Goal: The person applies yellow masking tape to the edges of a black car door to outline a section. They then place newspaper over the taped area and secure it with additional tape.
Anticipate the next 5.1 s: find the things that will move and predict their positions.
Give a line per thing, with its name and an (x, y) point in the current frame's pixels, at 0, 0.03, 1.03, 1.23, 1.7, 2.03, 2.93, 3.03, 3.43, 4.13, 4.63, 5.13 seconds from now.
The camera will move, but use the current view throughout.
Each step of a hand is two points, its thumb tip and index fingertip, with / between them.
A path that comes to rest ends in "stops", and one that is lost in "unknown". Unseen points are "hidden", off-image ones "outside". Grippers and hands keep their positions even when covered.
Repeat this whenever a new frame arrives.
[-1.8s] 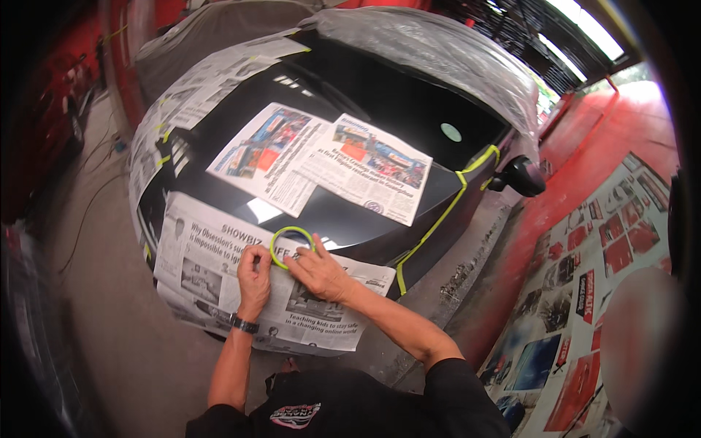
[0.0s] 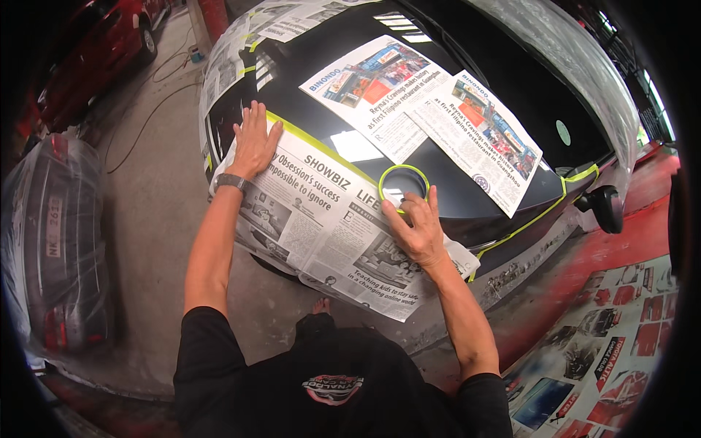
yellow masking tape roll: (404, 188) (404, 188) (505, 262) (509, 265) (499, 255) (492, 249) (543, 267) (554, 276) (473, 332) (456, 381) (473, 409) (453, 389)
Showbiz newspaper sheet: (326, 224) (326, 224) (326, 224) (326, 224) (326, 224) (326, 224) (326, 224) (326, 224) (326, 224) (317, 206) (275, 316) (348, 302)
left hand: (278, 124)/(260, 105) (281, 126)/(260, 105) (376, 209)/(335, 150) (374, 208)/(333, 149) (416, 257)/(421, 203) (433, 271)/(452, 228) (463, 261)/(463, 253) (468, 275)/(483, 256) (459, 333)/(459, 314) (352, 264)/(358, 214) (253, 190)/(260, 176) (291, 235)/(291, 228)
right hand: (397, 218)/(383, 203) (396, 218)/(383, 203) (498, 272)/(506, 278) (499, 271)/(506, 280) (482, 252)/(488, 258) (475, 242)/(479, 248) (520, 268)/(519, 274) (539, 278)/(533, 276) (470, 324)/(469, 297) (424, 306)/(432, 297) (408, 419)/(409, 410) (464, 325)/(465, 321)

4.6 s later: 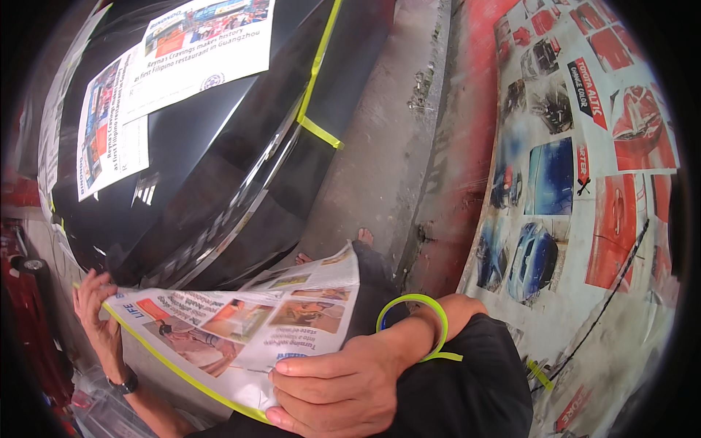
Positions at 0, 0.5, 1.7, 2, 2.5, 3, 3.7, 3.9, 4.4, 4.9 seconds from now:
yellow masking tape roll: (412, 326) (439, 251) (342, 203) (338, 205) (336, 204) (332, 205) (334, 207) (341, 203) (337, 202) (341, 220)
Showbiz newspaper sheet: (246, 334) (297, 254) (260, 226) (261, 228) (260, 221) (260, 219) (265, 211) (266, 212) (278, 205) (293, 197)
left hand: (116, 303)/(109, 293) (152, 303)/(145, 301) (266, 144)/(270, 137) (254, 143)/(255, 137) (223, 143)/(221, 135) (211, 147)/(209, 141) (204, 151)/(204, 143) (202, 153)/(201, 145) (213, 153)/(213, 147) (229, 141)/(229, 136)
right hand: (300, 407)/(289, 400) (384, 186)/(383, 182) (322, 160)/(320, 163) (318, 163)/(316, 166) (319, 162)/(317, 163) (316, 161)/(314, 162) (321, 157)/(311, 158) (318, 158)/(313, 157) (319, 158)/(327, 150) (307, 172)/(325, 151)

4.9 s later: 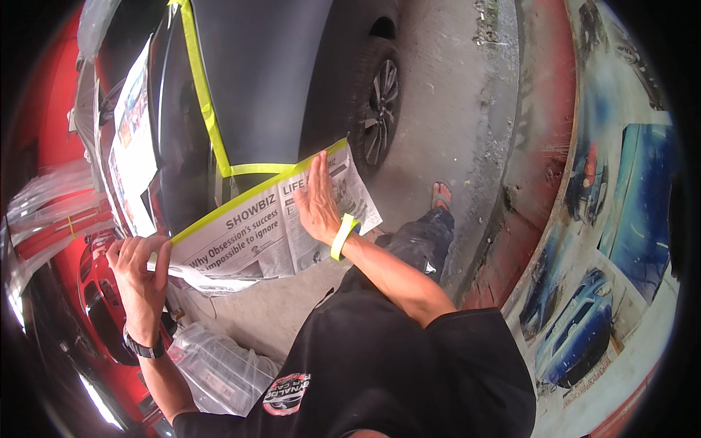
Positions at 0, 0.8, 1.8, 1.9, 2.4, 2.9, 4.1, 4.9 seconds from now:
yellow masking tape roll: (343, 237) (346, 252) (326, 245) (321, 244) (291, 242) (285, 282) (349, 223) (334, 187)
Showbiz newspaper sheet: (279, 224) (282, 228) (260, 228) (260, 227) (249, 228) stops
left hand: (162, 245)/(159, 243) (165, 247)/(161, 245) (163, 204)/(159, 205) (163, 203)/(159, 203) (161, 200)/(150, 197) (180, 272)/(185, 274) (319, 245)/(354, 210) (301, 192)/(302, 193)
right hand: (296, 191)/(321, 155) (294, 210)/(302, 174) (267, 216)/(271, 175) (261, 217)/(265, 174) (229, 226)/(236, 174) (213, 266)/(203, 231) (307, 233)/(314, 237) (335, 192)/(347, 202)

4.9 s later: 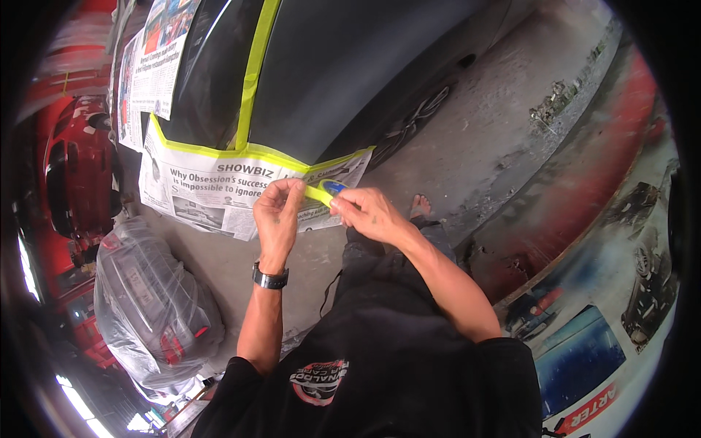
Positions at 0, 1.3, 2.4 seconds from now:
yellow masking tape roll: (332, 195) (331, 183) (328, 181)
left hand: (300, 184)/(300, 183) (292, 163)/(277, 157) (313, 167)/(289, 160)
right hand: (332, 202)/(337, 213) (321, 172)/(334, 187) (322, 170)/(324, 193)

